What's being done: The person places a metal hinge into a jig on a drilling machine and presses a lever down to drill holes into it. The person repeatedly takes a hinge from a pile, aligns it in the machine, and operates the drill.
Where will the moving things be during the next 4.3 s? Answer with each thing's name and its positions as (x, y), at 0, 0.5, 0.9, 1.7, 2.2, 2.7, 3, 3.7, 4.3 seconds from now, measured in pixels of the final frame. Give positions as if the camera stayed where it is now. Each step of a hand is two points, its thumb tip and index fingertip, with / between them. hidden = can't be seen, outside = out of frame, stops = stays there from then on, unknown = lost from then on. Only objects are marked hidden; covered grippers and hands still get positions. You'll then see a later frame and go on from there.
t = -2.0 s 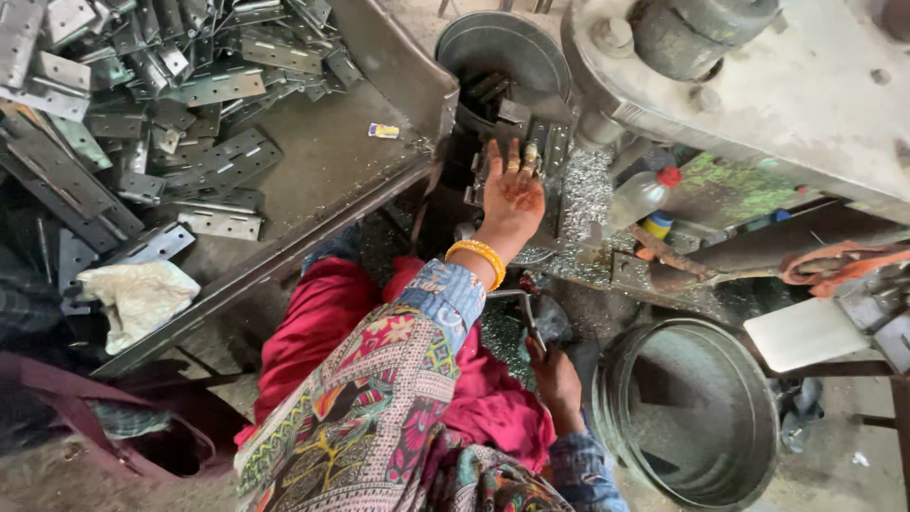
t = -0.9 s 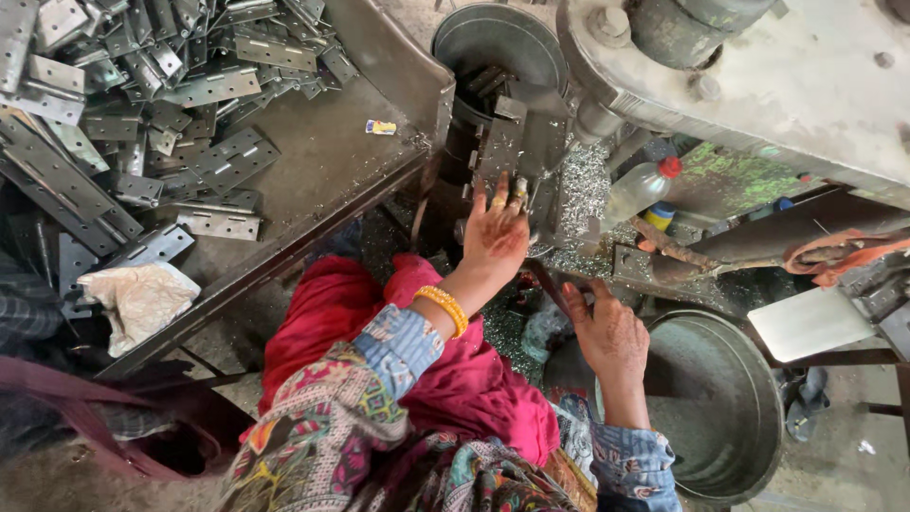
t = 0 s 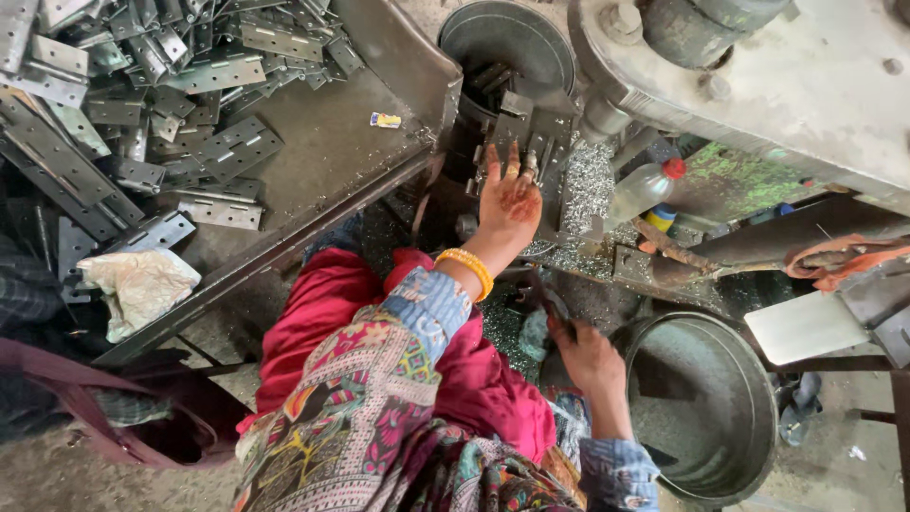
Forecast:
steel hinge: (233, 151) (233, 151) (233, 151) (515, 165) (539, 176) (546, 164) (551, 151) (555, 157) (556, 136)
left hand: (530, 193)/(528, 172) (520, 176)/(520, 147) (404, 161)/(398, 136) (497, 182)/(494, 156) (539, 209)/(533, 185) (535, 222)/(528, 197) (528, 201)/(527, 181) (511, 168)/(502, 135) (512, 148)/(505, 126)
right hand: (548, 327)/(561, 341) (543, 327)/(558, 331) (577, 311)/(588, 313) (592, 284)/(609, 286) (559, 313)/(580, 308) (546, 327)/(558, 340) (557, 332)/(567, 342) (541, 337)/(548, 349) (555, 323)/(571, 334)

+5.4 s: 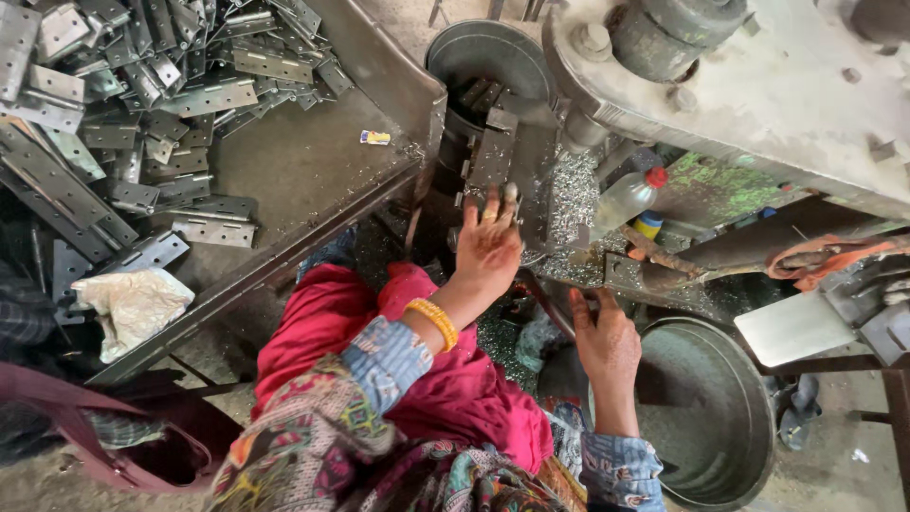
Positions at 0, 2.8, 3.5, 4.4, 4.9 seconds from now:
metal drill lever: (550, 309) (563, 301) (593, 304) (557, 324) (557, 326)
steel hinge: (215, 225) (223, 218) (426, 167) (545, 195) (553, 175)
left hand: (517, 235)/(518, 213) (214, 224)/(222, 202) (410, 186)/(408, 175) (517, 210)/(516, 202) (542, 226)/(539, 215)
right hand: (574, 291)/(596, 287) (600, 304)/(606, 310) (595, 314)/(623, 314) (562, 347)/(576, 354) (563, 354)/(567, 367)

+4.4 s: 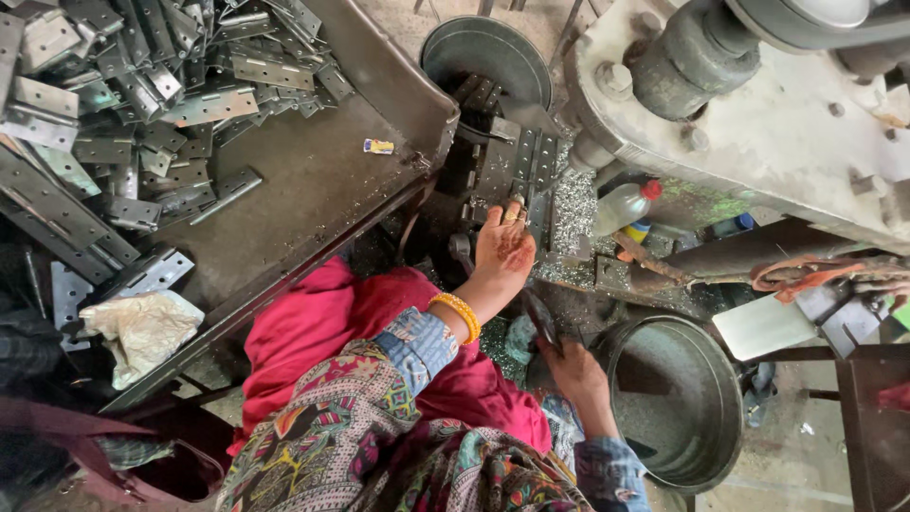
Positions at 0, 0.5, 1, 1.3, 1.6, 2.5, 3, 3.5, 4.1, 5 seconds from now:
metal drill lever: (539, 319) (539, 321) (526, 331) (533, 324) (530, 327) (545, 316) (528, 335) (531, 320) (518, 325) (527, 308)
steel hinge: (526, 196) (533, 176) (533, 166) (537, 165) (538, 161) (513, 231) (527, 204) (533, 176) (534, 157) hidden
steel hinge: (226, 196) (226, 196) (226, 196) (226, 196) (226, 196) (226, 196) (226, 196) (226, 196) (226, 196) (280, 198)
left hand: (497, 208)/(497, 201) (523, 224)/(520, 213) (499, 190)/(496, 167) (504, 203)/(510, 175) (519, 202)/(520, 178) (519, 249)/(520, 218) (520, 234)/(516, 210) (497, 182)/(499, 155) (531, 200)/(533, 179) (306, 216)/(302, 186)
right hand: (544, 341)/(557, 347) (545, 348)/(549, 360) (529, 352)/(540, 360) (539, 349)/(546, 360) (532, 347)/(545, 362) (542, 334)/(565, 332) (531, 359)/(538, 373) (536, 350)/(549, 360) (518, 346)/(532, 355) (526, 316)/(549, 304)

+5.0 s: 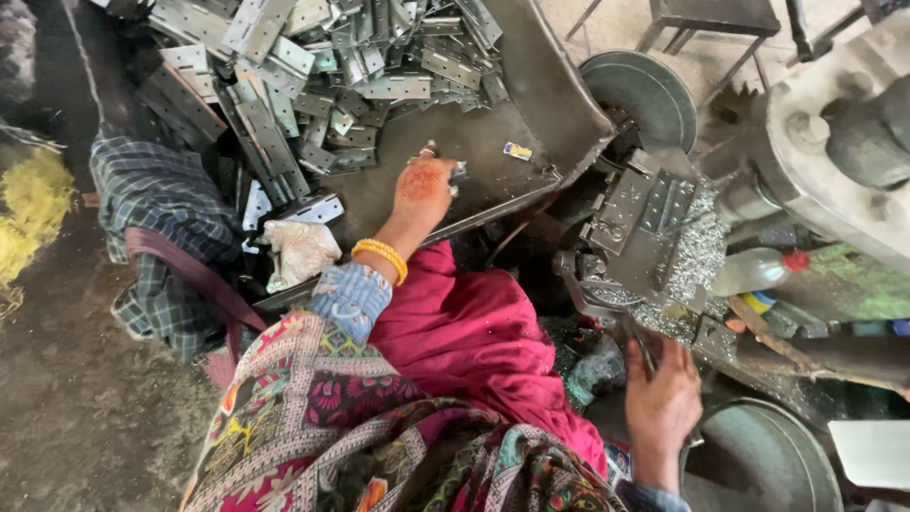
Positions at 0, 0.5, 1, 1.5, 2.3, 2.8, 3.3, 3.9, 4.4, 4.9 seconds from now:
metal drill lever: (634, 338) (688, 360) (668, 330) (624, 371) (622, 365) (614, 363) (602, 361) (641, 355) (640, 360) (620, 378)
steel hinge: (446, 169) (643, 289) (660, 245) (676, 225) (684, 207) (674, 208) (673, 202) (680, 251) (648, 260) (661, 239)
left hand: (452, 192)/(457, 165) (633, 280)/(640, 261) (642, 280)/(646, 257) (648, 276)/(644, 256) (648, 260)/(650, 240) (628, 214)/(632, 185) (639, 231)/(649, 207) (683, 270)/(694, 254) (635, 273)/(647, 244) (641, 265)/(643, 242)
right hand: (632, 346)/(658, 342) (631, 317)/(628, 303) (678, 344)/(701, 331) (621, 402)/(637, 406) (618, 388)/(633, 392) (611, 390)/(625, 389) (598, 385)/(610, 383) (642, 383)/(666, 379) (639, 384)/(663, 381) (616, 406)/(631, 406)

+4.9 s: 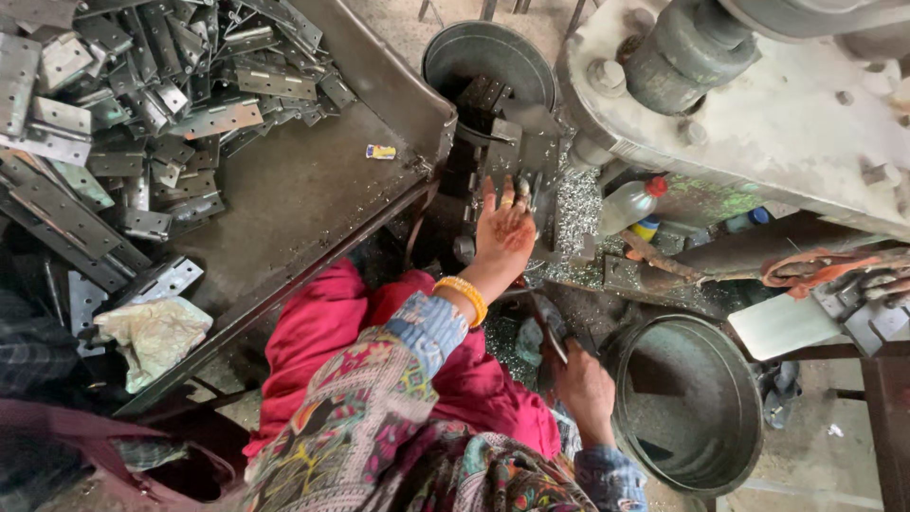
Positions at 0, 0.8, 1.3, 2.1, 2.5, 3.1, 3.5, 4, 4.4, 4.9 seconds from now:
metal drill lever: (547, 330) (549, 326) (537, 320) (556, 315) (559, 307) (553, 302) (547, 305) (548, 301) (553, 297) (546, 323)
steel hinge: (530, 196) (540, 172) (537, 154) hidden hidden hidden hidden hidden hidden hidden
steel hinge: hidden hidden hidden hidden hidden (317, 190) (314, 205) (324, 184) (493, 211) (539, 192)
left hand: (527, 223)/(523, 200) (516, 208)/(521, 185) (525, 202)/(532, 181) (414, 184)/(416, 157) (285, 96)/(274, 77) (330, 205)/(335, 180) (321, 228)/(325, 194) (339, 212)/(329, 188) (486, 234)/(498, 216) (530, 230)/(523, 211)
right hand: (549, 358)/(563, 352) (553, 351)/(565, 341) (540, 343)/(554, 347) (563, 336)/(587, 325) (576, 317)/(596, 298) (560, 313)/(586, 304) (559, 319)/(586, 311) (560, 316)/(587, 307) (562, 312)/(590, 309) (553, 348)/(573, 351)

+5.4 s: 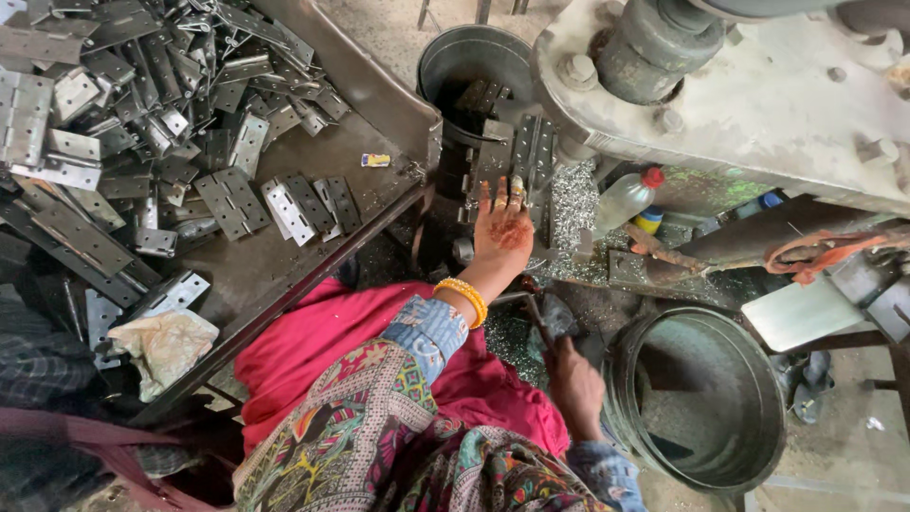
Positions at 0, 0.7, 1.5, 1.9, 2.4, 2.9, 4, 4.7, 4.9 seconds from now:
metal drill lever: (540, 321) (549, 319) (547, 314) (547, 314) (544, 332) (550, 326) (543, 321) (550, 304) (548, 308)
steel hinge: (528, 171) (538, 171) (534, 204) (522, 233) (525, 207) (528, 172) hidden hidden hidden
steel hinge: (296, 208) (296, 208) (296, 208) (296, 208) (296, 208) (296, 208) (256, 212) (401, 200) (513, 232)
left hand: (507, 217)/(504, 195) (529, 196)/(525, 172) (564, 215)/(579, 189) (514, 251)/(517, 220) (514, 228)/(510, 211) (518, 218)/(516, 201) (271, 202)/(263, 181) (403, 207)/(409, 194) (517, 254)/(529, 227)
right hand: (547, 354)/(562, 353) (554, 356)/(567, 356) (553, 338)/(572, 330) (555, 341)/(571, 334) (549, 359)/(567, 345) (555, 358)/(567, 347) (550, 338)/(573, 324) (558, 325)/(580, 319) (552, 334)/(575, 322)

